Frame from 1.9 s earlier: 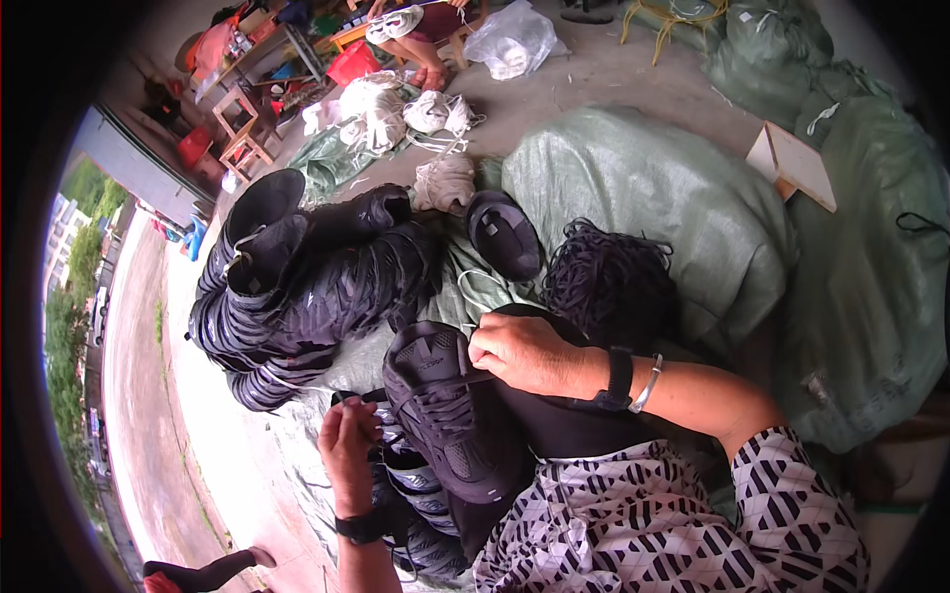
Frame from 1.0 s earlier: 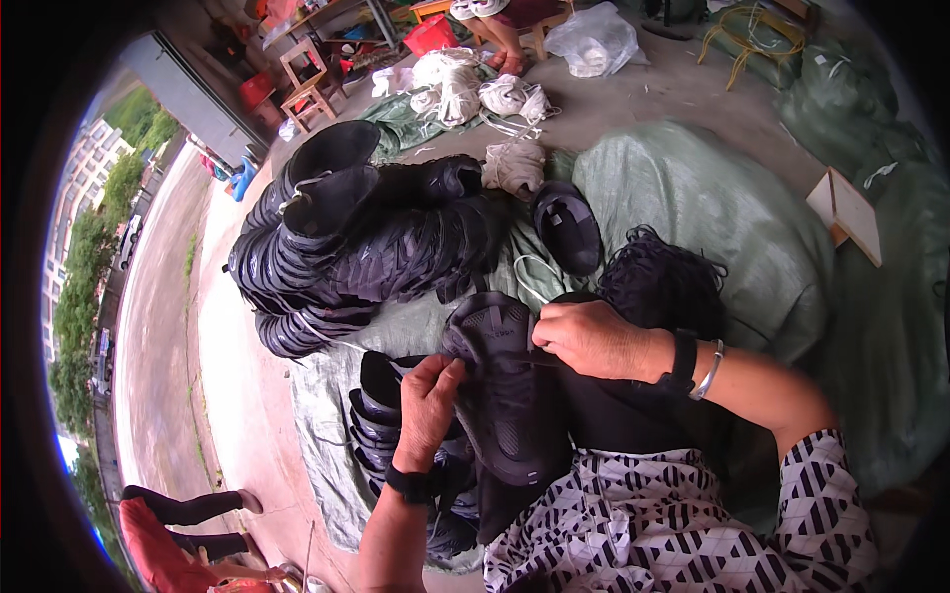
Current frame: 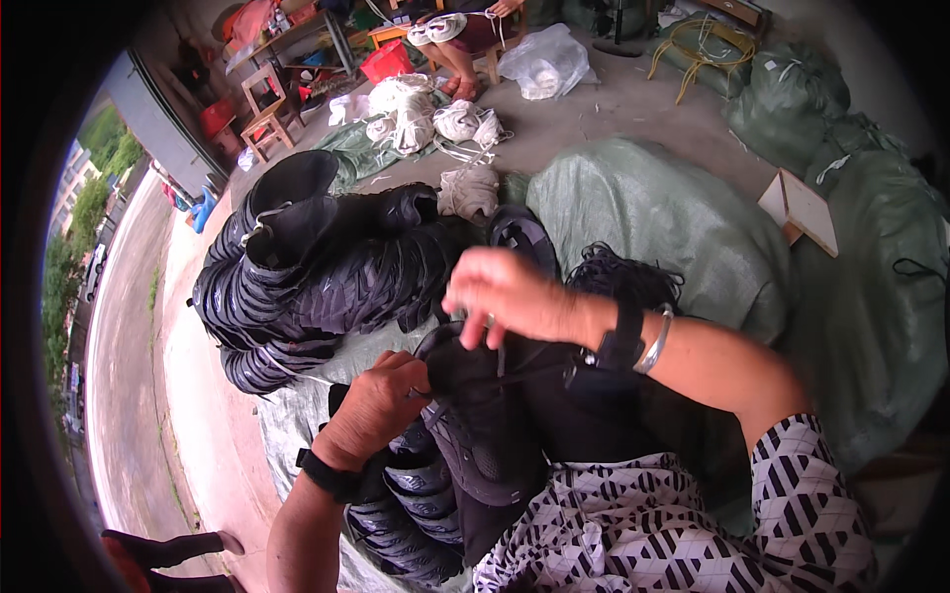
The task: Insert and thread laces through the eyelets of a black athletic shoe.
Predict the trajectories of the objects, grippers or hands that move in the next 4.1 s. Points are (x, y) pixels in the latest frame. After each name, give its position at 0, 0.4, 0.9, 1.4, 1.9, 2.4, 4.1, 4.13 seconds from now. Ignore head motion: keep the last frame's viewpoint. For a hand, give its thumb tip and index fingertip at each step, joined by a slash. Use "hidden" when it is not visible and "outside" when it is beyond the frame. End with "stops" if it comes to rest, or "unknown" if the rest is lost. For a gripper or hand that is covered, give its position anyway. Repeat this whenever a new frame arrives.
black laced shoe upper: (478, 415) (467, 428) (461, 432) (520, 453) (520, 453) (543, 387) (489, 445) (491, 444)
black shoelace: (482, 380) (466, 391) (480, 305) (422, 367) (459, 380) (455, 394) (465, 386) (464, 387)
left hand: (423, 404)/(419, 391) (420, 405)/(417, 397) (434, 418)/(417, 391) (465, 345)/(490, 370) (294, 396)/(298, 375) (317, 397)/(331, 394) (430, 375)/(420, 384) (427, 376)/(420, 384)
right hand: (451, 291)/(456, 298) (435, 339)/(424, 328) (514, 190)/(517, 190) (446, 297)/(438, 285) (552, 278)/(540, 275) (508, 359)/(516, 362) (501, 360)/(502, 356) (500, 359)/(503, 356)

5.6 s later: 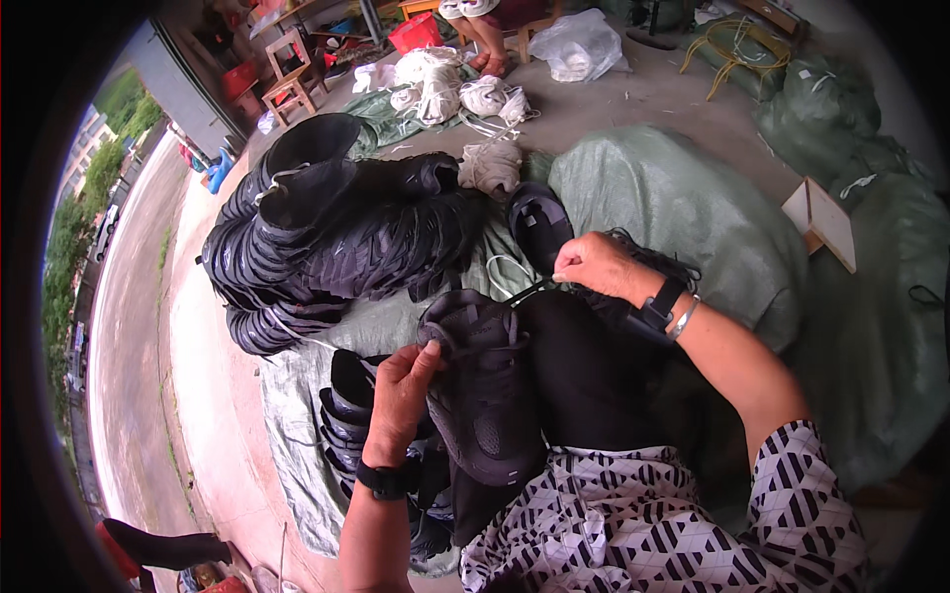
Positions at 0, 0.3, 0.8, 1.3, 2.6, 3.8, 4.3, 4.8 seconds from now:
black laced shoe upper: (479, 388) (478, 386) (468, 395) (335, 400) hidden hidden hidden hidden
black laced shoe upper: hidden hidden hidden (458, 426) (378, 359) (403, 374) (400, 349) (395, 368)
black shoelace: (487, 338) (476, 360) (458, 378) (284, 356) hidden hidden hidden hidden
nested unlaced black shoe uppers: (539, 224) (539, 224) (539, 224) (539, 224) (539, 224) (545, 234) (576, 221) (618, 219)
left hand: (432, 341)/(440, 367) (428, 360)/(435, 380) (399, 315)/(401, 315) (330, 359)/(354, 350) (414, 386)/(407, 376) (422, 392)/(414, 395) (419, 372)/(408, 355) unknown
right hand: (556, 275)/(563, 270) (521, 340)/(532, 332) (513, 364)/(519, 355) (519, 317)/(513, 328) (564, 349)/(538, 321) (546, 210)/(543, 179) (594, 182)/(600, 175) (647, 220)/(626, 217)

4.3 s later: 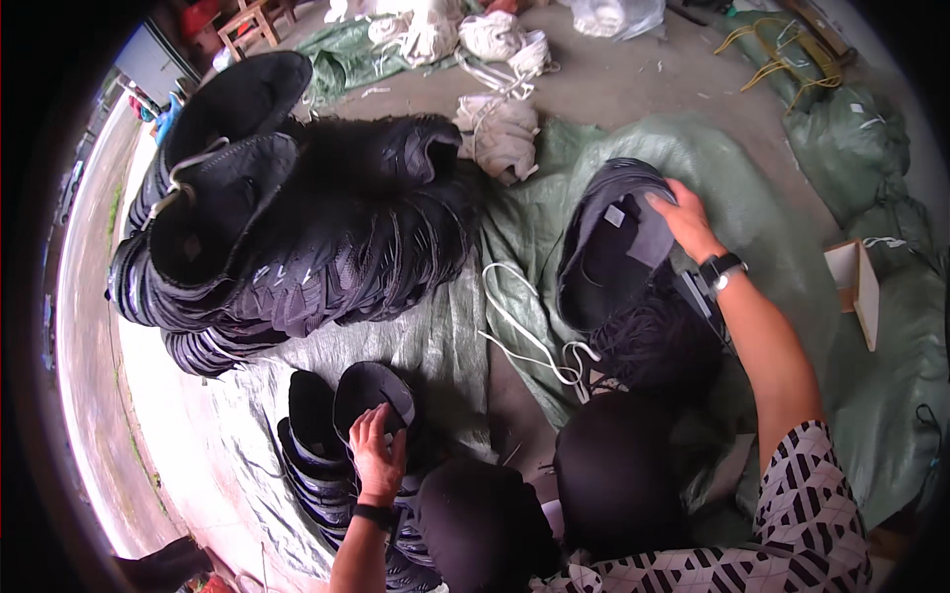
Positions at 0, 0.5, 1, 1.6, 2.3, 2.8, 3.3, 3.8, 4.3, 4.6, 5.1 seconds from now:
black laced shoe upper: (373, 406) (375, 448) stops
nested unlaced black shoe uppers: (615, 242) (712, 304) (668, 503) (568, 509) (483, 561) outside (518, 570) (516, 567) outside (539, 590) (527, 564)
right hand: (648, 196)/(652, 183) (742, 311)/(720, 300) (690, 501)/(673, 480) (652, 455)/(636, 433) (551, 515)/(529, 488) (481, 578)/(452, 558) (574, 503)/(545, 465) (558, 542)/(572, 522) (528, 561)/(528, 548) (573, 530)/(547, 504) (542, 537)/(526, 518)

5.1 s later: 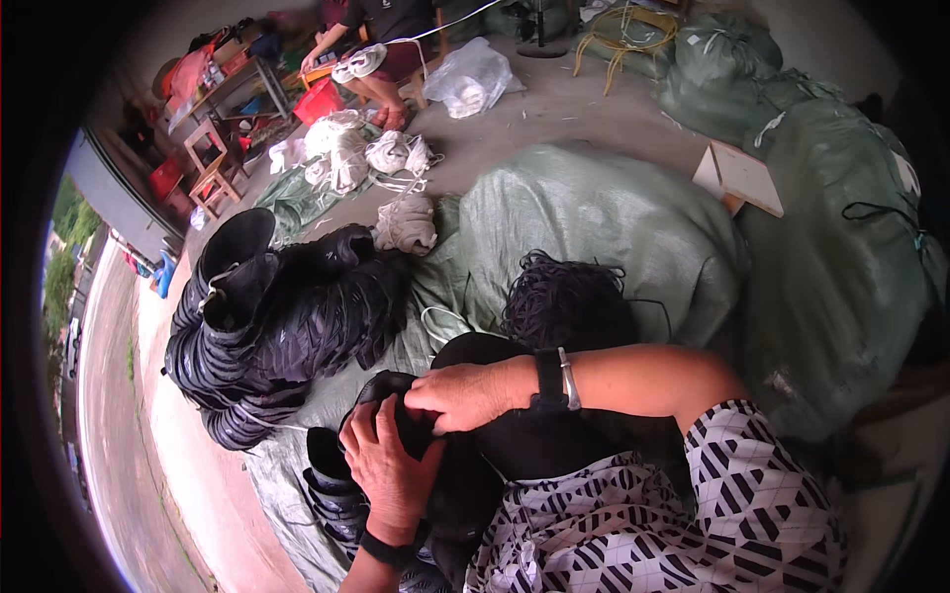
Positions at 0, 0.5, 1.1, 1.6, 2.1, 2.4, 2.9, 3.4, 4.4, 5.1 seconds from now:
nested unlaced black shoe uppers: (430, 452) (424, 419) (411, 423) (420, 418) (413, 435) stops
black shoelace: hidden hidden (561, 304) (612, 198) (561, 155) (337, 241) (294, 289) (362, 423) (431, 512) (492, 465)
left hand: (437, 443)/(391, 397) (447, 432)/(395, 386) (445, 462)/(445, 426) (442, 440)/(437, 412) (350, 355)/(325, 301) (339, 274)/(382, 247) (165, 454)/(170, 438) (192, 582)/(197, 583) (417, 519)/(410, 502) (448, 480)/(447, 476)
right hand: (440, 432)/(422, 415) (478, 450)/(449, 423) (557, 298)/(568, 304) (625, 121)/(630, 133) outside (339, 199)/(387, 224) (548, 98)/(563, 101) (664, 139)/(665, 146) (449, 536)/(438, 533) (512, 335)/(490, 320)

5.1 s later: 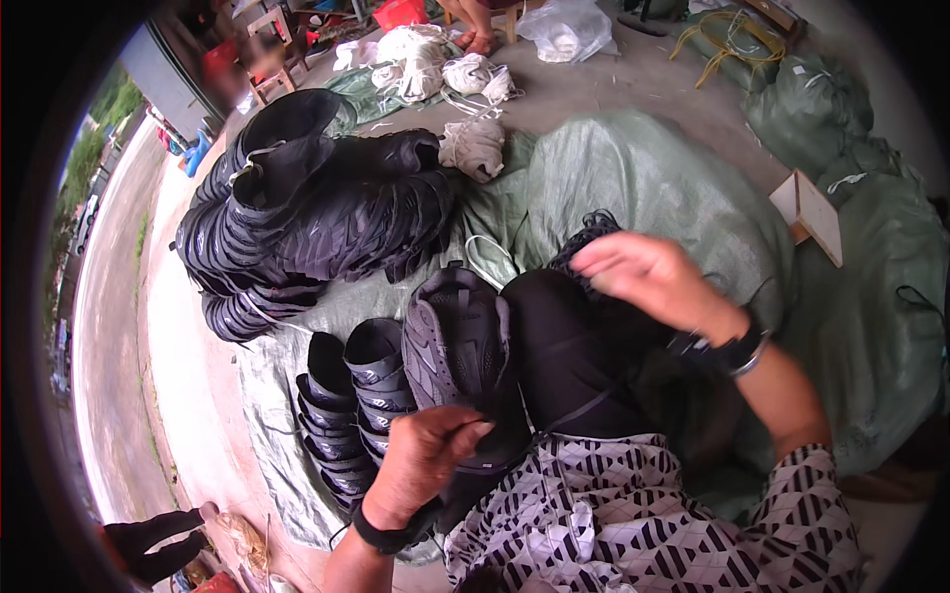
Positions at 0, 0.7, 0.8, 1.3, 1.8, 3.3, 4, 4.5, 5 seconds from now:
nested unlaced black shoe uppers: (462, 360) (480, 373) (476, 377) (480, 377) (470, 380) (468, 378) (467, 378) (477, 380) (472, 372)
black shoelace: (542, 423) (527, 396) (523, 399) (537, 421) (522, 418) (484, 388) (472, 394) (476, 401) (491, 400)
left hand: (484, 428)/(483, 423) (468, 363)/(440, 306) (465, 366)/(439, 308) (494, 389)/(439, 325) (457, 380)/(426, 329) (456, 411)/(458, 382) (452, 396)/(453, 389) (413, 402)/(414, 398) (453, 402)/(454, 407)
right hand: (604, 286)/(582, 262) (488, 312)/(491, 314) (482, 314)/(484, 316) (470, 333)/(482, 337) (505, 379)/(507, 381) (492, 383)/(493, 377) (485, 399)/(480, 390) (536, 361)/(533, 351) (527, 417)/(522, 392)

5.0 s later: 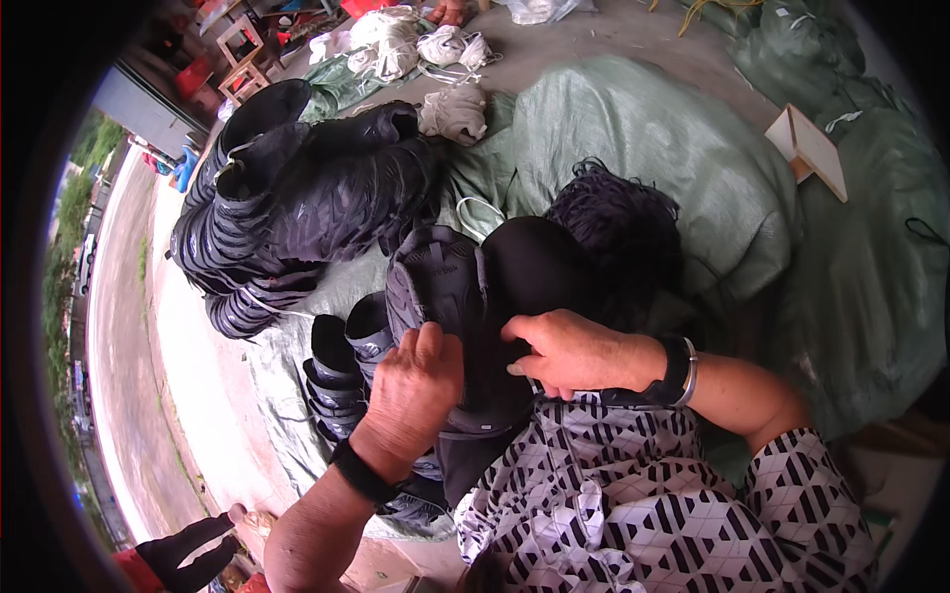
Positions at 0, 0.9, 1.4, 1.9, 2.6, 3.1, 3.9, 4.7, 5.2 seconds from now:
nested unlaced black shoe uppers: (457, 329) (455, 331) (455, 331) (455, 331) (464, 331) (465, 325) (464, 319) (463, 301) (466, 299)
black shoelace: (478, 356) (465, 338) (463, 345) (458, 346) (481, 325) (493, 347) (492, 350) (512, 362) (514, 344)
left hand: (439, 361)/(438, 365) (185, 435)/(181, 413) (220, 458)/(208, 445) (275, 443)/(279, 430) (463, 295)/(470, 312) (479, 336)/(468, 341) (477, 329)/(467, 326) (499, 346)/(484, 338) (492, 336)/(482, 333)
right hand: (517, 369)/(512, 345) (733, 162)/(724, 153) (862, 224)/(863, 227) (599, 202)/(578, 163) (516, 289)/(509, 286) (509, 354)/(524, 361) (498, 350)/(519, 372) (509, 347)/(508, 361) (511, 336)/(508, 347)

